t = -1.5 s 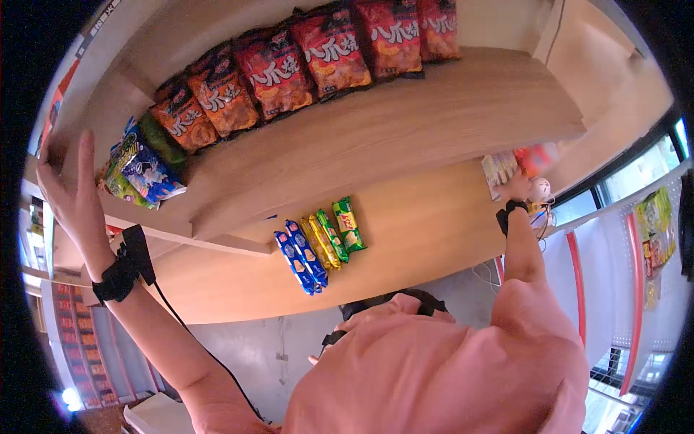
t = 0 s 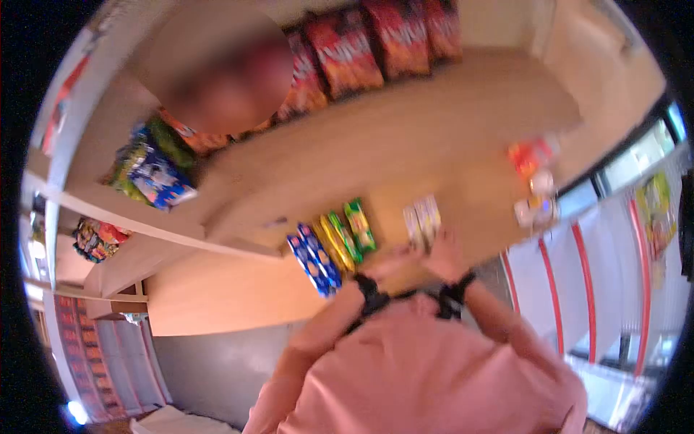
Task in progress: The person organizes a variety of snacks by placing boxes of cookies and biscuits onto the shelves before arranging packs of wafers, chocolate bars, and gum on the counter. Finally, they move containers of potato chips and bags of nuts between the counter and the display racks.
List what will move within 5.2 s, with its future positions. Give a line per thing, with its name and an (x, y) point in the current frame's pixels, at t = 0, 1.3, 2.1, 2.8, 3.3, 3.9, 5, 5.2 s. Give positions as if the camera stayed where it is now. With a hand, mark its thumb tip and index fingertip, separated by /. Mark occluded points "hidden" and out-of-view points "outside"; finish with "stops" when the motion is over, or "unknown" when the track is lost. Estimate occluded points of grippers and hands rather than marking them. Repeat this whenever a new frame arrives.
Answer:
stack of purple biscuit boxes: (423, 221) (415, 263) (481, 199) outside outside outside hidden hidden
row of blue, yellow and green biscuit packs: (333, 244) (333, 244) (333, 244) (333, 244) (333, 244) (333, 244) (333, 244) (332, 263)
left hand: (424, 255)/(437, 251) (411, 279)/(390, 242) (353, 284)/(288, 209) (298, 209)/(287, 191) (300, 208)/(289, 191) (302, 208)/(291, 193) (316, 286)/(297, 280) (328, 277)/(312, 268)
right hand: (418, 254)/(440, 228) (424, 282)/(430, 243) (524, 241)/(556, 146) unknown

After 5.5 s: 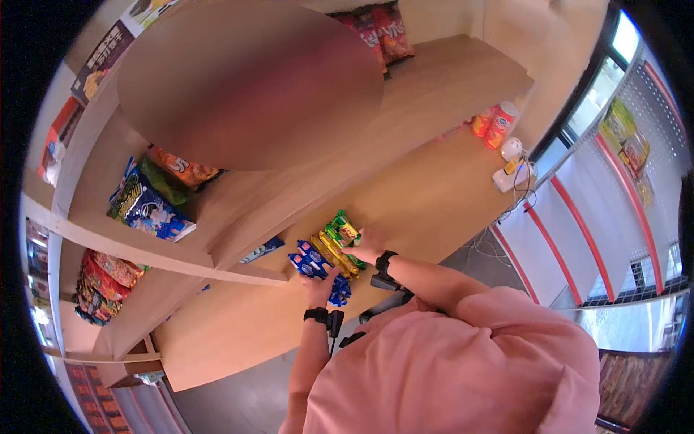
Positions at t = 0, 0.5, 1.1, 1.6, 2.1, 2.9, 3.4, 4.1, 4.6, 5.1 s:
row of blue, yellow and green biscuit packs: (329, 255) (334, 254) (362, 233) stops
red bag of nuts: hidden hidden hidden hidden hidden hidden hidden (415, 175) (459, 225) (475, 260)
left hand: (337, 270)/(309, 268) (340, 272)/(304, 266) (353, 257)/(335, 253) (323, 298)/(316, 300) (334, 307)/(334, 310) (345, 307)/(333, 311) (353, 304)/(331, 311) (350, 310)/(330, 310) (346, 299)/(335, 299) (448, 274)/(451, 256)
right hand: (341, 250)/(359, 237) (347, 269)/(352, 241) (376, 233)/(384, 216) (382, 215)/(384, 216) (406, 176)/(408, 174) (353, 158)/(348, 164) (338, 162)/(335, 169) (418, 166)/(409, 168) (467, 210)/(457, 207) (483, 275)/(489, 245)

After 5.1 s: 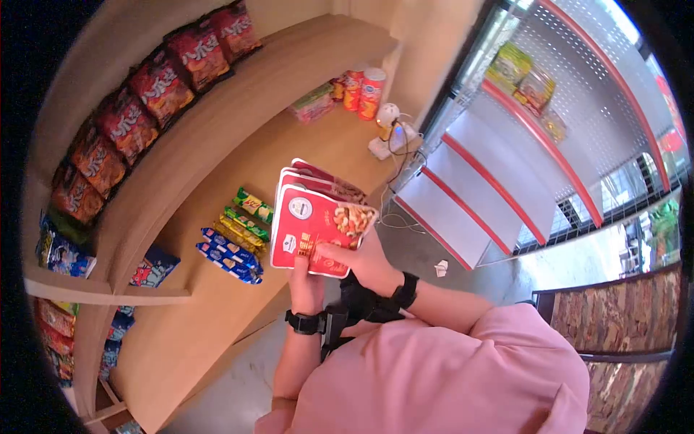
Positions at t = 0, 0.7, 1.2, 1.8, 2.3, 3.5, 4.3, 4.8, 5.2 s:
red bag of nuts: (320, 232) (411, 212) (474, 169) (482, 132) (461, 137) stops
red bag of nuts: hidden hidden hidden (444, 166) (436, 172) (482, 135) (466, 131) (477, 120) (477, 120)
red bag of nuts: hidden hidden hidden hidden hidden (427, 185) (425, 194) (440, 184) (467, 156)
left hand: (298, 254)/(305, 234) (382, 209)/(386, 204) (441, 159)/(447, 165) (429, 156)/(432, 161) (419, 165)/(421, 169) (420, 175)/(417, 179) (416, 187)/(412, 191) (426, 177)/(422, 183) (437, 173)/(431, 177)
right hand: (322, 247)/(329, 213) (439, 214)/(443, 196) (493, 160)/(495, 165) (490, 138)/(489, 139) (466, 143)/(471, 151) (492, 138)/(489, 139) (477, 130)/(482, 130) (457, 165)/(455, 171) (481, 150)/(478, 155)

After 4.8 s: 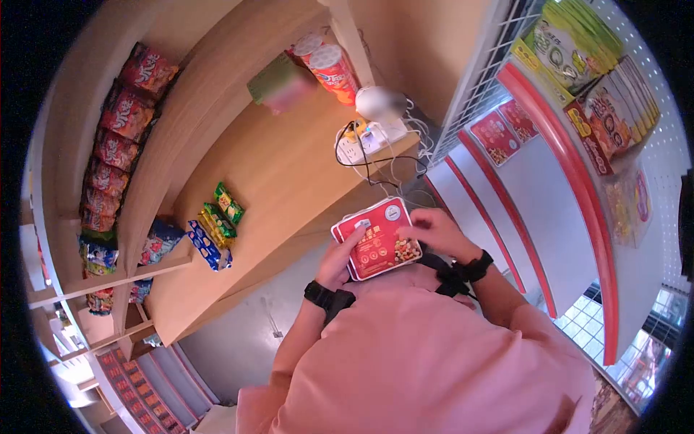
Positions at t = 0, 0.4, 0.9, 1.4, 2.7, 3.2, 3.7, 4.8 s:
red bag of nuts: (378, 239) (455, 194) (544, 167) stops
red bag of nuts: hidden (391, 237) (387, 237) (378, 237) (523, 184) stops
red bag of nuts: hidden hidden hidden hidden (379, 238) (379, 238) (378, 239) (396, 242)
left hand: (357, 228)/(364, 225) (378, 223)/(382, 218) (373, 225)/(377, 218) (362, 227)/(367, 221) (362, 226)/(369, 220) (362, 228)/(368, 221) (361, 229)/(367, 221) (370, 222)/(379, 216)
right hand: (409, 221)/(408, 225) (483, 192)/(476, 198) (555, 183)/(559, 177) (554, 181)/(551, 188) (529, 198)/(529, 206) (529, 194)/(534, 204) (542, 182)/(551, 175) (417, 236)/(426, 242)

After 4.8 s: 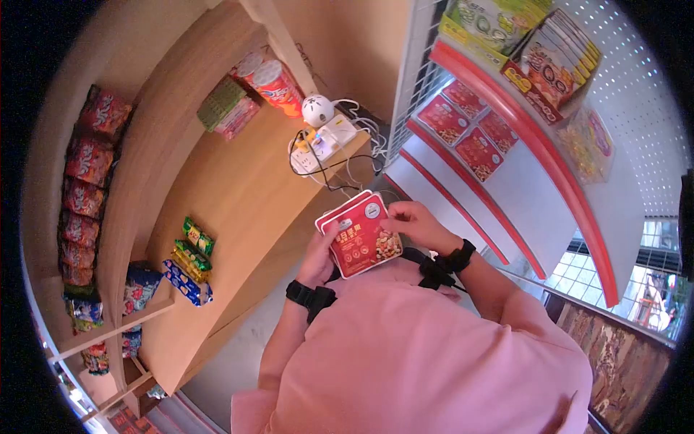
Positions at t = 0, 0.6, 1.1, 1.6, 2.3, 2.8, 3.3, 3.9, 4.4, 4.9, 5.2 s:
red bag of nuts: (363, 235) (514, 187) (507, 188) stops
red bag of nuts: hidden (360, 227) hidden hidden (407, 218) (534, 224) (531, 218) hidden hidden (533, 221) (533, 221)
red bag of nuts: hidden hidden hidden hidden (363, 233) (382, 223) (389, 218) hidden hidden hidden hidden
right hand: (384, 225)/(393, 229) (527, 197)/(526, 203) (517, 197)/(521, 205) (420, 208)/(429, 206) (442, 216)/(438, 212) (547, 233)/(542, 239) (537, 220)/(540, 222) (527, 182)/(528, 176) (511, 171)/(510, 161) (512, 182)/(518, 172) (495, 189)/(506, 177)

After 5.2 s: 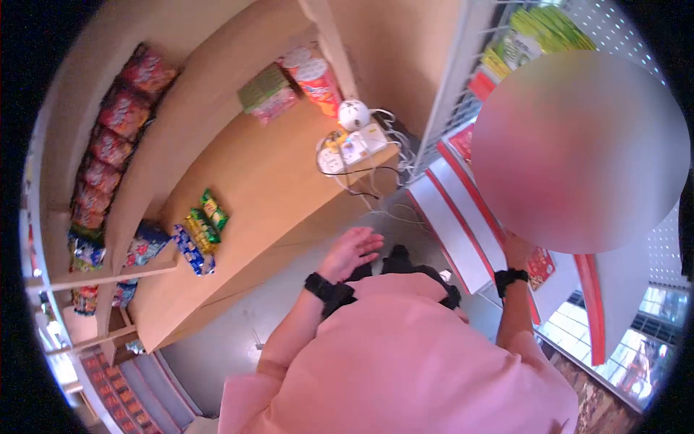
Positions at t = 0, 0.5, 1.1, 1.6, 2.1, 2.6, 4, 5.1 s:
left hand: (364, 231)/(369, 230) (331, 253)/(337, 253) (197, 273)/(196, 272) (183, 271)/(186, 270) (185, 307)/(190, 305) (188, 302)/(194, 301) (197, 268)/(191, 271) (202, 293)/(199, 299)
right hand: (509, 226)/(522, 217) (472, 211)/(478, 204) (250, 247)/(254, 243) (232, 228)/(235, 226) (294, 124)/(295, 126) (294, 123)/(296, 123) (226, 146)/(237, 137) (297, 84)/(321, 67)

